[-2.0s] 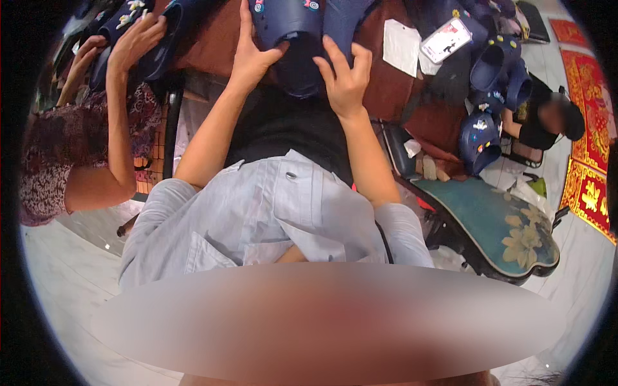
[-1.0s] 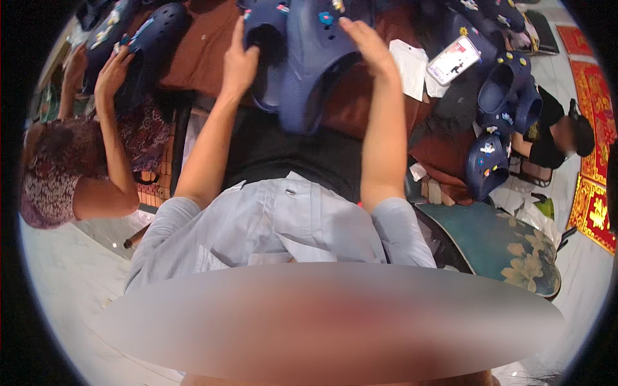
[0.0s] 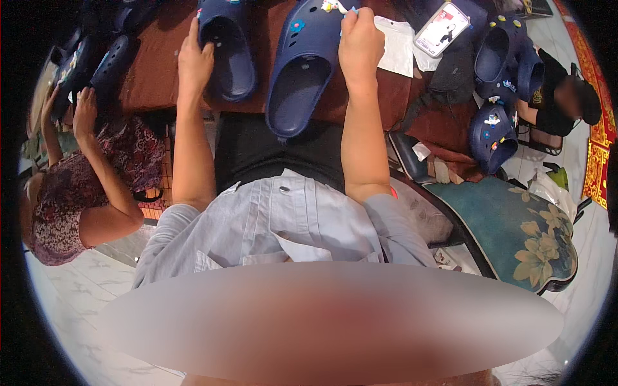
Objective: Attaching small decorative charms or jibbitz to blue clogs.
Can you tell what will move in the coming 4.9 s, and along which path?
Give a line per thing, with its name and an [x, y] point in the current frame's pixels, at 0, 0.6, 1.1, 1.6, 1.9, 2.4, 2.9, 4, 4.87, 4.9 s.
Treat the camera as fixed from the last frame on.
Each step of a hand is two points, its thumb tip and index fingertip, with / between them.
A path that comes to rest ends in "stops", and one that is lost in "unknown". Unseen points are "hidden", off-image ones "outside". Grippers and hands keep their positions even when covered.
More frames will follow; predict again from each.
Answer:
navy blue clog: [227, 41] [256, 59] [251, 63] [251, 63] [251, 63] [251, 63] [251, 63] [251, 63] [248, 56] [250, 55]
navy blue clog: [305, 58] [316, 78] [323, 65] [318, 67] [321, 65] [315, 67] [311, 68] [321, 43] [314, 57] [314, 57]
light blue charm: [367, 49] [390, 55] stops
white cartoon character charm: [333, 6] [352, 28] [351, 29] [353, 31] [391, 37] [389, 42] [386, 51] stops
blue flower charm: [297, 27] [315, 44] [315, 41] [316, 43] [317, 42] [319, 42] hidden hidden hidden hidden
left hand: [209, 43]/[197, 18] [237, 64]/[235, 31] [320, 102]/[334, 73] [330, 109]/[361, 89] [331, 109]/[361, 88] [332, 109]/[363, 89] [332, 109]/[363, 91] [353, 72]/[375, 36] [275, 38]/[283, 42] [272, 34]/[285, 39]
right hand: [350, 14]/[356, 21] [397, 43]/[403, 46] [377, 23]/[382, 19] [340, 35]/[345, 29] [381, 37]/[388, 33] [339, 28]/[341, 15] [318, 47]/[316, 39] [397, 41]/[398, 37] [266, 17]/[266, 10] [263, 16]/[265, 11]

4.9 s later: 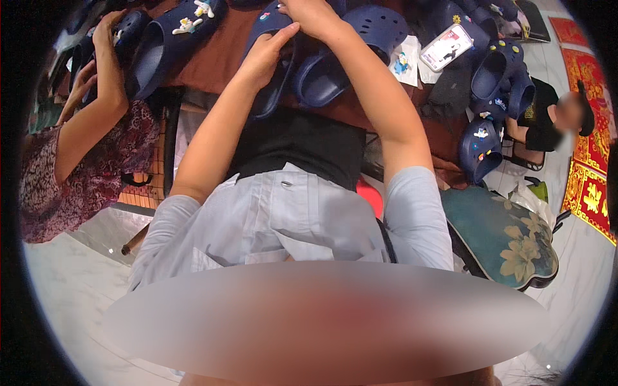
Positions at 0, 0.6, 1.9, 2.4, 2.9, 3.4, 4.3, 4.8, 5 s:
navy blue clog: [270, 43] [277, 43] [275, 44] [282, 40] [289, 34] [284, 42] [275, 33] [285, 13] [288, 9]
pink and blue swirl charm: [265, 16] [265, 13] [262, 14] [265, 13] [287, 6] [298, 11] hidden hidden hidden
left hand: [296, 27]/[304, 34] [294, 27]/[297, 30] [290, 32]/[289, 30] [275, 16]/[292, 17] [289, 31]/[295, 27] [304, 38]/[304, 31] [278, 24]/[283, 18] outside outside
right hand: [285, 8]/[287, 3] [305, 14]/[303, 8] [305, 23]/[305, 17] [388, 23]/[390, 15] [412, 57]/[419, 53] [331, 13]/outside [393, 30]/[400, 27] [426, 74]/[429, 73] [427, 65]/[431, 69]

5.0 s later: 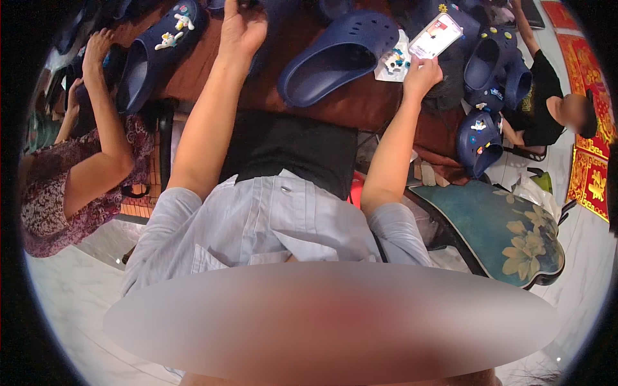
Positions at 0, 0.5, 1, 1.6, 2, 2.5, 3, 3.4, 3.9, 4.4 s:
navy blue clog: [266, 14] [252, 23] [245, 21] [245, 18] [235, 19] [239, 19] stops
navy blue clog: [340, 56] [340, 56] [340, 56] [340, 61] [313, 38] [296, 29] [300, 26] stops
left hand: outside [232, 9]/[245, 7] [276, 33]/[262, 28] [278, 29]/[264, 26] [265, 23]/[253, 32] [273, 16]/[257, 30] [279, 33]/[260, 14] stops
right hand: [415, 58]/[420, 61] [413, 62]/[417, 68] [360, 67]/[391, 54] [374, 75]/[385, 48] [350, 30]/[347, 6] [323, 15]/outside [337, 24]/outside [444, 37]/[446, 37] [442, 40]/[444, 40] [439, 67]/[444, 63]

